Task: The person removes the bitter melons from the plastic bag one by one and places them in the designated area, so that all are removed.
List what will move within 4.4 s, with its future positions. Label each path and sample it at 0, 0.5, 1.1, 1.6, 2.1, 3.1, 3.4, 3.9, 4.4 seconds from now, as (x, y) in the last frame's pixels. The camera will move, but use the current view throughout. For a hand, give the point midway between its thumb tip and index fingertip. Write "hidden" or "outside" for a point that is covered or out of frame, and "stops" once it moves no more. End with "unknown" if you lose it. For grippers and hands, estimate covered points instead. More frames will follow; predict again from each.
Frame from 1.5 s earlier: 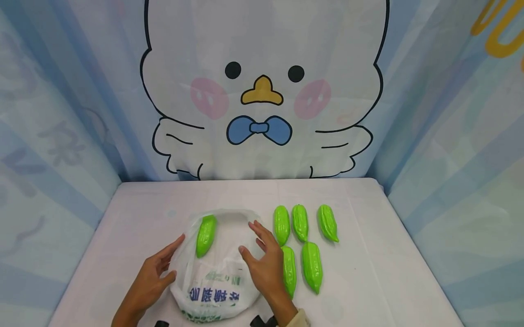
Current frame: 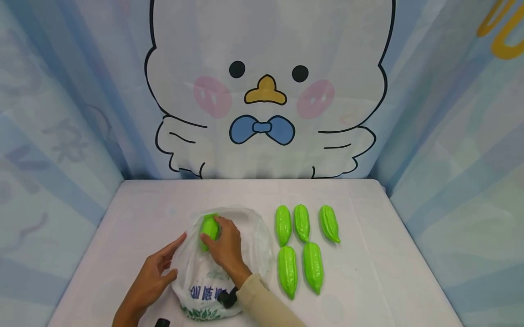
green bitter melon: (208, 233) (214, 233) (223, 237) (245, 238) (275, 238) (329, 251) (340, 257) (349, 264) (346, 266)
right hand: (212, 223) (217, 226) (226, 232) (247, 233) (278, 235) (331, 249) (342, 254) (352, 261) (349, 263)

